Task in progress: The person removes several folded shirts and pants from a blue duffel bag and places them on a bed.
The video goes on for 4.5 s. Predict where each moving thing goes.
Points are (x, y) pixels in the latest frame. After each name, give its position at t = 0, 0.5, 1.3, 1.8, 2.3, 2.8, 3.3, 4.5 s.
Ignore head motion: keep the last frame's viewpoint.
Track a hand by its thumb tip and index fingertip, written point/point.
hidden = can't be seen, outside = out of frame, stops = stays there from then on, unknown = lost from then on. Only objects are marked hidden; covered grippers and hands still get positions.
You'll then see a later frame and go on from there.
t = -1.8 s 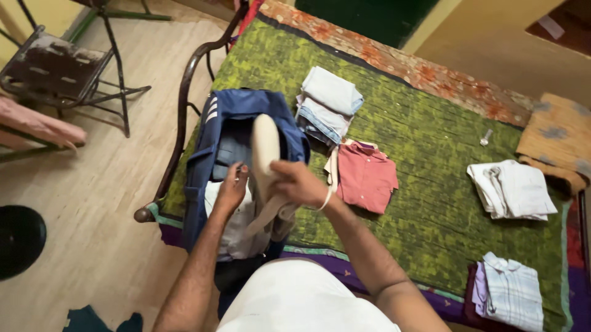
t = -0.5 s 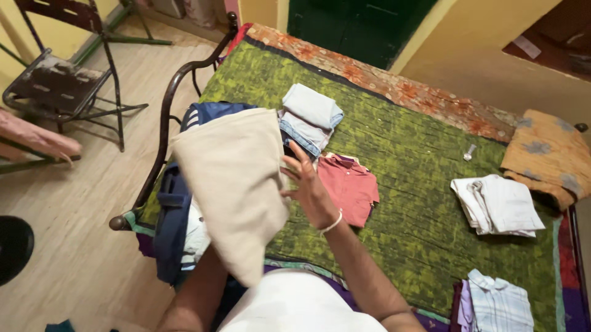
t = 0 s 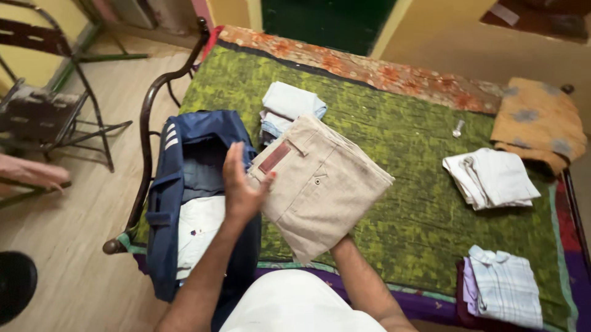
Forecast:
folded beige pants: (319, 184) (330, 203) (360, 166) (357, 125) stops
cream button-up shirt: (199, 232) (199, 232) (199, 232) (199, 232) (199, 232) (208, 234) stops
left hand: (273, 174)/(241, 146) (297, 196)/(305, 190) (351, 142)/(347, 129) (302, 157)/(302, 150) (208, 190)/(207, 185) (158, 199)/(144, 189) (180, 209)/(171, 196) (184, 216)/(181, 207)
right hand: (319, 200)/(318, 175) (377, 204)/(357, 184) (401, 169)/(417, 153) (399, 190)/(408, 189) (254, 200)/(249, 195) (221, 195)/(233, 186) (223, 219)/(235, 195) (204, 226)/(211, 219)

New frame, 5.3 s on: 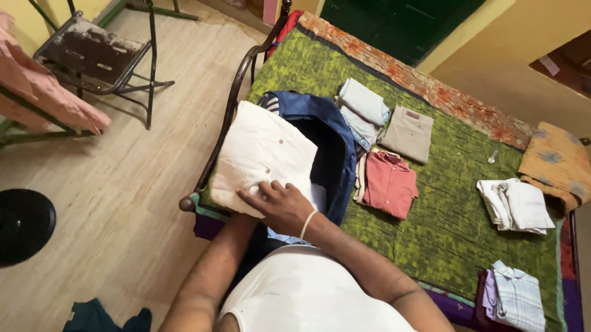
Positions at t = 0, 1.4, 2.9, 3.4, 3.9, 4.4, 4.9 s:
cream button-up shirt: (263, 161) (403, 220) (385, 172) stops
lavender-blue shirt with dark buttons: (317, 196) (317, 196) (317, 196) (294, 201) (283, 205) stops
left hand: (277, 194)/(273, 177) (394, 209)/(394, 200) (379, 175)/(384, 169) (269, 178)/(256, 165) (258, 177)/(251, 167) (254, 182)/(248, 175) (258, 197)/(254, 190)
right hand: (259, 222)/(240, 190) (457, 232)/(437, 215) (432, 201)/(433, 197) (306, 198)/(303, 182) (307, 175)/(311, 174) (306, 196)/(305, 200) (301, 201)/(312, 191)

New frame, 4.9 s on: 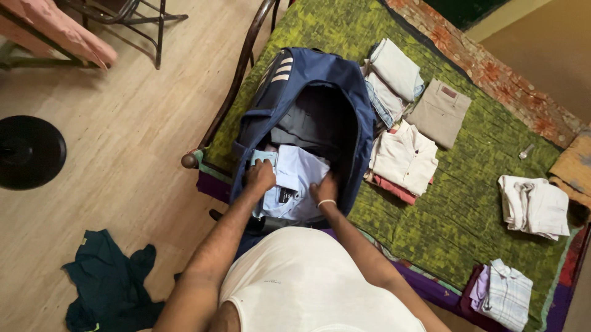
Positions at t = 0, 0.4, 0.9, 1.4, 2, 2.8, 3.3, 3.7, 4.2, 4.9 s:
lavender-blue shirt with dark buttons: (297, 183) (292, 178) (290, 178) (298, 179) (303, 177) (363, 158) (413, 216) (400, 231) (435, 184) (413, 168)
left hand: (268, 172)/(265, 164) (267, 173)/(264, 165) (269, 173)/(266, 166) (268, 174)/(266, 166) (278, 149)/(272, 153) (293, 144)/(331, 138) (392, 206)/(397, 185) (392, 213)/(396, 197) (430, 163)/(426, 140) (307, 171)/(307, 167)
right hand: (313, 183)/(326, 173) (313, 189)/(313, 182) (311, 188)/(311, 182) (303, 190)/(311, 180) (312, 182)/(313, 168) (384, 177)/(374, 160) (461, 255)/(446, 228) (428, 258)/(426, 247) (458, 218)/(460, 217) (394, 206)/(384, 197)

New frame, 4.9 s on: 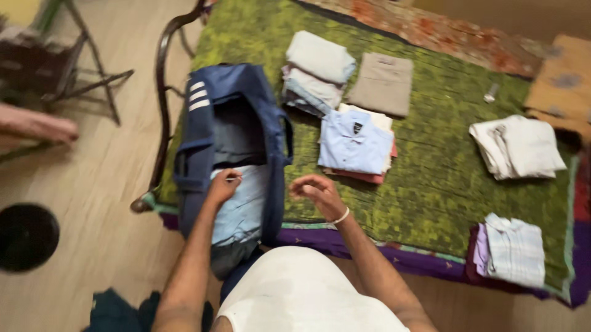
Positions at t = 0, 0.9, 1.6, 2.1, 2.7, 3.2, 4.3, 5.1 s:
pale aqua striped shirt: (240, 205) (236, 194) (233, 200) (224, 199) (253, 175) (249, 183) (239, 175) (356, 221)
left hand: (242, 178)/(241, 173) (222, 192)/(221, 181) (212, 182)/(211, 179) (204, 171)/(202, 169) (218, 177)/(229, 173) (245, 205)/(245, 192) (238, 176)/(239, 158) (317, 202)/(318, 190)
right hand: (306, 188)/(297, 182) (256, 180)/(275, 163) (252, 197)/(258, 182) (226, 198)/(228, 183) (249, 176)/(257, 160) (252, 179)/(260, 153) (248, 184)/(259, 146) (437, 267)/(443, 252)

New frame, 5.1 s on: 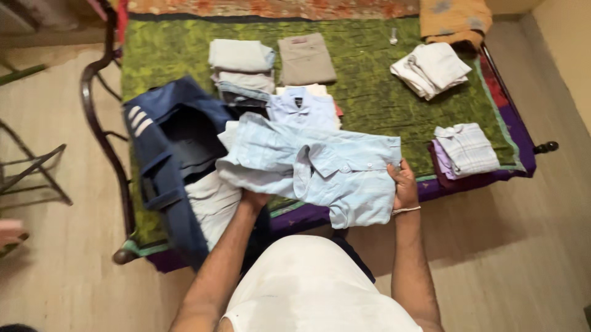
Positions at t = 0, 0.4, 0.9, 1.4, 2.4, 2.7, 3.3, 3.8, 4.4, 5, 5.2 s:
pale aqua striped shirt: (314, 169) (341, 172) (350, 178) (344, 177) (350, 176) (373, 167) (374, 170) (383, 171) (396, 162) (391, 167) (390, 167)
left hand: (275, 171)/(273, 162) (330, 173)/(323, 167) (337, 222)/(334, 222) (365, 170)/(354, 161) (410, 133)/(409, 132) (344, 153)/(341, 152) (322, 167)/(308, 171) (328, 166)/(322, 165) (385, 150)/(375, 151) (369, 168)/(357, 165) (368, 168)/(357, 160)
right hand: (388, 165)/(387, 152) (416, 146)/(413, 139) (404, 162)/(405, 154) (388, 186)/(388, 169) (424, 151)/(429, 147) (457, 140)/(465, 141) (356, 184)/(356, 172) (348, 178)/(343, 168) (407, 173)/(415, 174) (448, 154)/(466, 153) (443, 151)/(453, 152)

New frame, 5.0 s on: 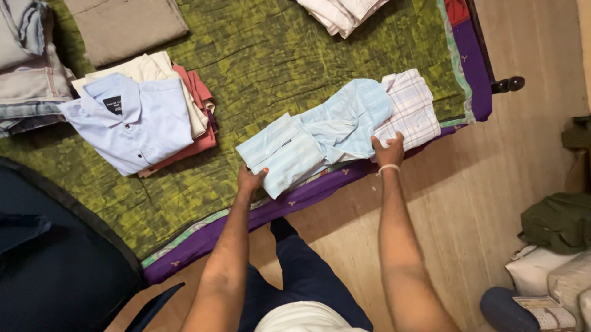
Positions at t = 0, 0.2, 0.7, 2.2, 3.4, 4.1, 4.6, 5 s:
pale aqua striped shirt: (316, 136) (315, 137) (304, 141) (260, 182) (118, 104) stops
left hand: (268, 169)/(255, 164) (265, 172)/(252, 159) (249, 178)/(234, 160) (219, 198)/(215, 189) outside outside outside outside
right hand: (370, 138)/(398, 132) (365, 134)/(381, 129) (350, 125)/(354, 128) (266, 191)/(263, 177) (149, 299)/(154, 295) (5, 317)/(23, 281) outside/(14, 262) (11, 274)/(31, 242)

